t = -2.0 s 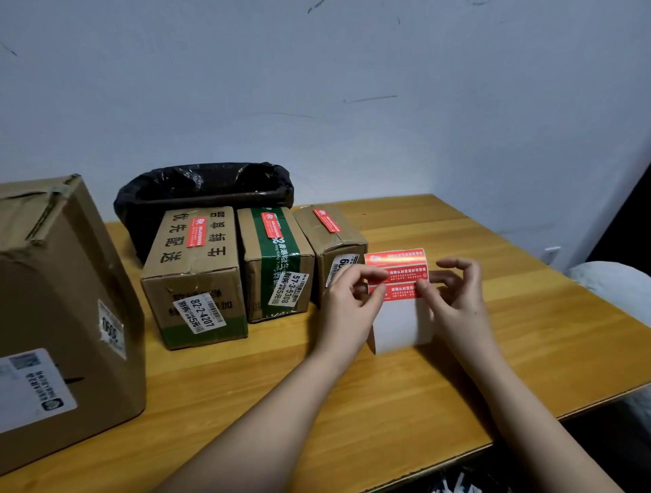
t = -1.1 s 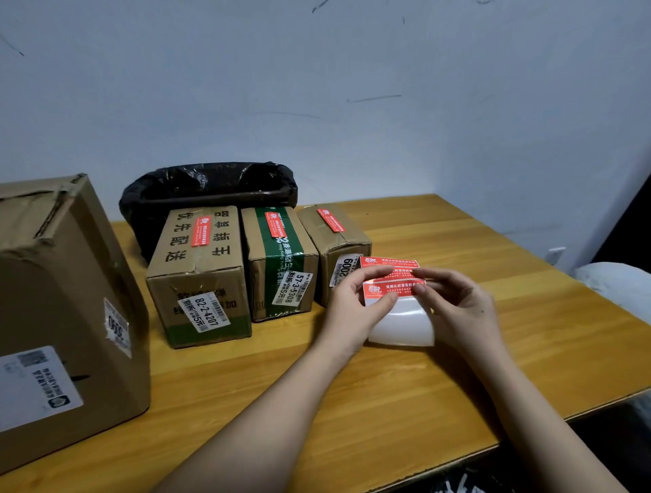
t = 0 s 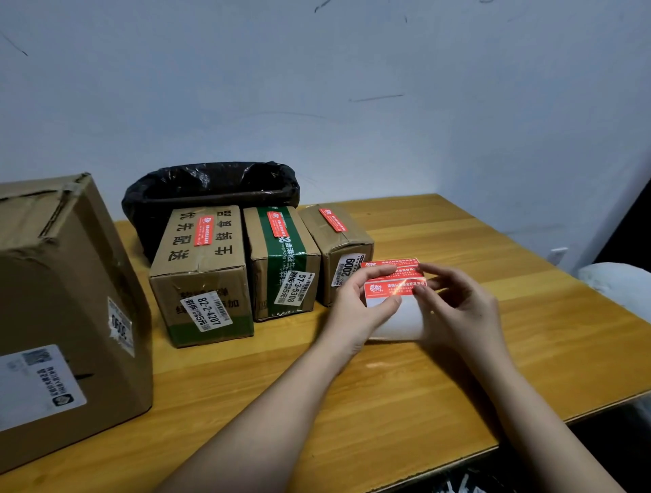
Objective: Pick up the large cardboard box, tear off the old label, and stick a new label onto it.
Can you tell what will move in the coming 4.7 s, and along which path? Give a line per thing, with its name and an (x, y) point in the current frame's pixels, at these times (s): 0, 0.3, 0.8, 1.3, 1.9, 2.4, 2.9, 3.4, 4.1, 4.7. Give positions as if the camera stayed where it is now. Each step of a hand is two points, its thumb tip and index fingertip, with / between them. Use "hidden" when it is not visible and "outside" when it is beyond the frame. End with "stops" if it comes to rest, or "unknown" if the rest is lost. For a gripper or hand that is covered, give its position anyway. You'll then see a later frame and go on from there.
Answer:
white backing sheet with red labels: (399, 305) (399, 305) (403, 312) (406, 314) (422, 336) (420, 348) (408, 343) (408, 343) (408, 343) hidden
red sticker label: (395, 288) (393, 288) (394, 293) (398, 296) (436, 273) (434, 275) (425, 283) (365, 231) outside outside
left hand: (398, 298)/(397, 269) (398, 300)/(397, 270) (402, 305)/(398, 273) (401, 309)/(400, 276) (422, 323)/(411, 283) (419, 333)/(421, 302) (410, 299)/(396, 301) (330, 217)/(317, 199) outside outside
right hand: (414, 288)/(416, 268) (416, 287)/(419, 277) (418, 286)/(420, 283) (423, 289)/(422, 284) (465, 270)/(482, 263) (460, 272)/(475, 261) (450, 274)/(464, 261) (397, 212)/(410, 202) outside outside

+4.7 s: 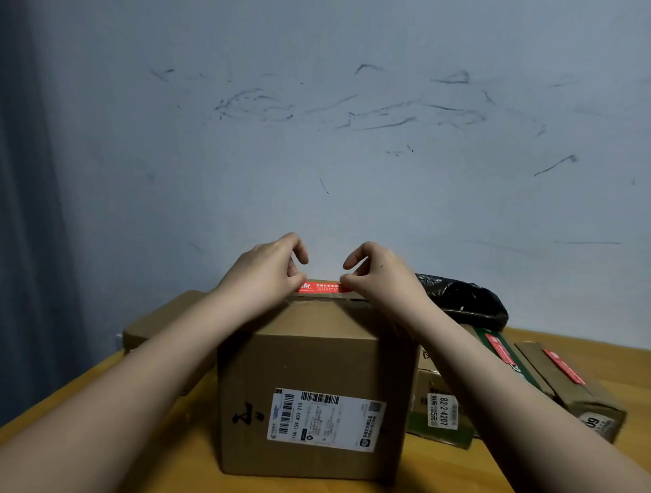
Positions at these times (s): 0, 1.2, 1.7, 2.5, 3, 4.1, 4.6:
red sticker label: (320, 287) (318, 298) (318, 298) (318, 301) (318, 301) (330, 277) (330, 277)
large cardboard box: (315, 381) (315, 381) (315, 381) (315, 381) (315, 381) (318, 380) (284, 365)
left hand: (301, 270)/(303, 259) (305, 274)/(307, 265) (294, 275)/(296, 277) (316, 319)/(326, 284) (308, 321)/(309, 285) (261, 282)/(280, 303) (204, 272)/(225, 286)
right hand: (344, 277)/(346, 266) (336, 281)/(338, 266) (349, 276)/(352, 278) (313, 327)/(317, 288) (323, 332)/(333, 289) (376, 299)/(397, 294) (349, 275)/(366, 267)

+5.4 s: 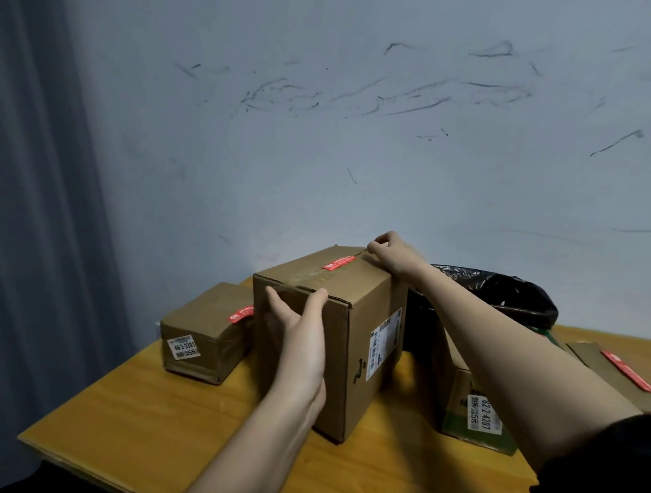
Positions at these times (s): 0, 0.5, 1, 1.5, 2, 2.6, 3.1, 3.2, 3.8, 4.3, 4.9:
large cardboard box: (334, 335) (332, 331) (340, 339) (355, 345) stops
small plain cardboard box with shipping label: (207, 331) (207, 331) (207, 331) (207, 331) (219, 329) (215, 327) (202, 333) (195, 337) (146, 412) (180, 483) outside
left hand: (322, 286)/(266, 279) (308, 299)/(256, 281) (296, 286)/(287, 292) (317, 308)/(307, 302) (237, 314)/(201, 289) (230, 338)/(181, 307) (201, 345)/(148, 310) (191, 351)/(138, 310) (95, 471)/(75, 341) outside/(106, 379) outside/(318, 385)
right hand: (367, 245)/(375, 243) (373, 242)/(388, 224) (336, 321)/(365, 277) (369, 328)/(383, 281) (324, 327)/(321, 317) (224, 383)/(233, 371) (217, 371)/(237, 318) (213, 360)/(247, 306) (237, 324)/(243, 316) (277, 370)/(273, 371) (470, 432)/(437, 422)

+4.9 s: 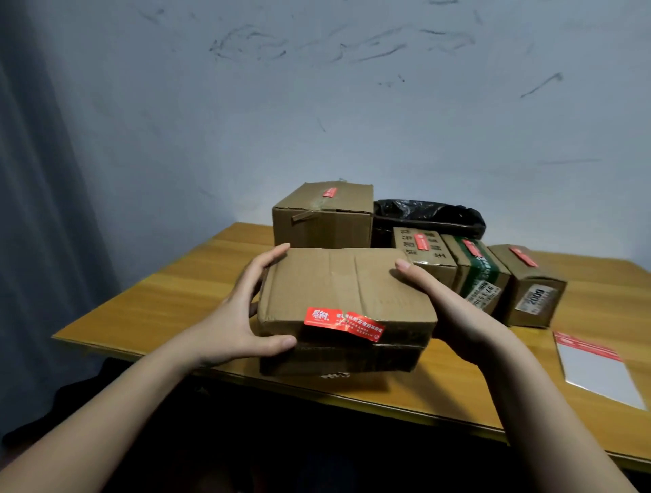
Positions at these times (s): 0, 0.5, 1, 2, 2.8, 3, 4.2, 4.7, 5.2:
small plain cardboard box with shipping label: (346, 308) (453, 286) (444, 295) (437, 307) (429, 294) (427, 289) (416, 297) stops
creased red sticker label: hidden hidden hidden (440, 275) (440, 275) (431, 275) (423, 283) (425, 279) (427, 285)
left hand: (302, 341)/(293, 243) (374, 302)/(367, 254) (405, 318)/(378, 250) (390, 337)/(379, 271) (379, 325)/(362, 272) (380, 316)/(359, 270) (358, 320)/(359, 271) stops
right hand: (392, 264)/(379, 278) (502, 283)/(483, 264) (524, 284)/(484, 246) (468, 295)/(465, 283) (456, 297)/(450, 283) (461, 290)/(457, 287) (443, 298)/(448, 298) (440, 291)/(451, 296) (435, 297)/(447, 289)

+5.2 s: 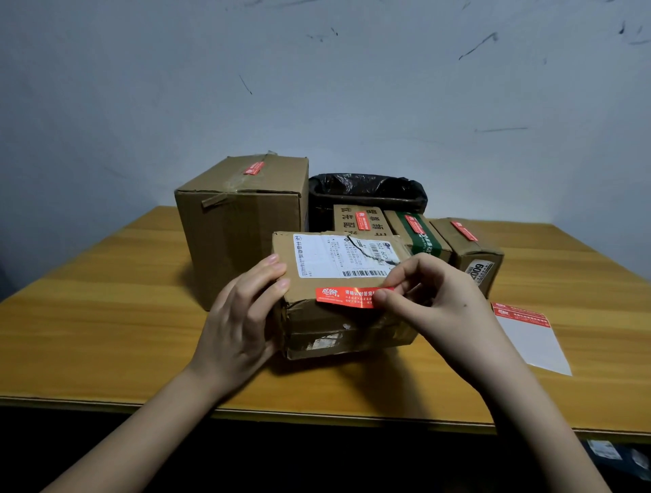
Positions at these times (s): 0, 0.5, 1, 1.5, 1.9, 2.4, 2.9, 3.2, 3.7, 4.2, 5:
small plain cardboard box with shipping label: (346, 295) (347, 294) (349, 296) (349, 297) (356, 312) (364, 292) (361, 307) stops
creased red sticker label: (351, 296) (351, 300) (352, 296) (359, 269) (374, 258) (401, 237) (385, 246) (378, 249) (368, 240) (360, 249) (356, 269)
left hand: (293, 318)/(285, 271) (293, 317)/(290, 276) (293, 318)/(295, 281) (293, 320)/(285, 271) (304, 340)/(283, 259) (315, 326)/(292, 238) (310, 328)/(295, 259) (297, 296)/(281, 238) (351, 221)/(337, 246) (339, 229)/(331, 244) (343, 242)/(331, 245)
right hand: (371, 294)/(383, 284) (371, 292)/(377, 270) (365, 279)/(373, 264) (376, 255)/(390, 244) (390, 254)/(405, 244) (424, 235)/(431, 227) (398, 242)/(404, 234) (390, 246)/(397, 238) (383, 233)/(386, 227) (380, 240)/(387, 235) (370, 251)/(371, 244)

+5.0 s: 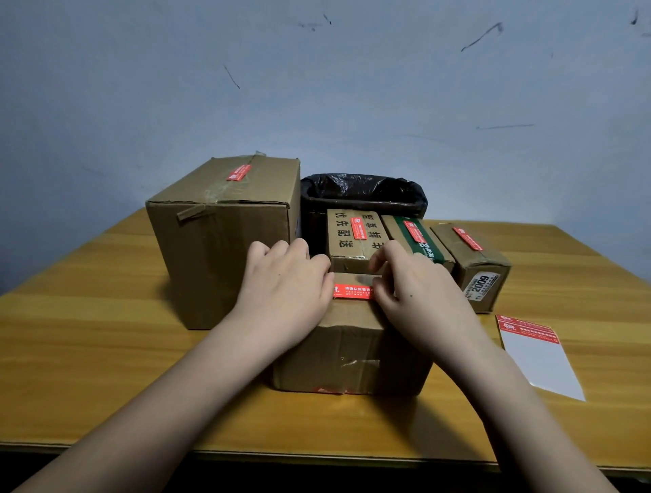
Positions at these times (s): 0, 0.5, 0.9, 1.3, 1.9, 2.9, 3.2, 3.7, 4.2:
small plain cardboard box with shipping label: (352, 337) (352, 337) (352, 337) (352, 337) (352, 337) (352, 337) (357, 340) (354, 350) (381, 320)
left hand: (337, 259)/(324, 260) (339, 264)/(323, 264) (342, 265)/(322, 265) (338, 266)/(316, 267) (340, 302)/(343, 275) (335, 335)/(314, 300) (332, 344)/(322, 281) (315, 346)/(311, 301) (327, 409)/(306, 251)
right hand: (368, 269)/(368, 261) (366, 269)/(367, 259) (363, 270)/(365, 260) (366, 273)/(369, 264) (385, 303)/(372, 280) (372, 325)/(383, 272) (382, 330)/(406, 269) (400, 362)/(409, 267) (430, 273)/(415, 269)

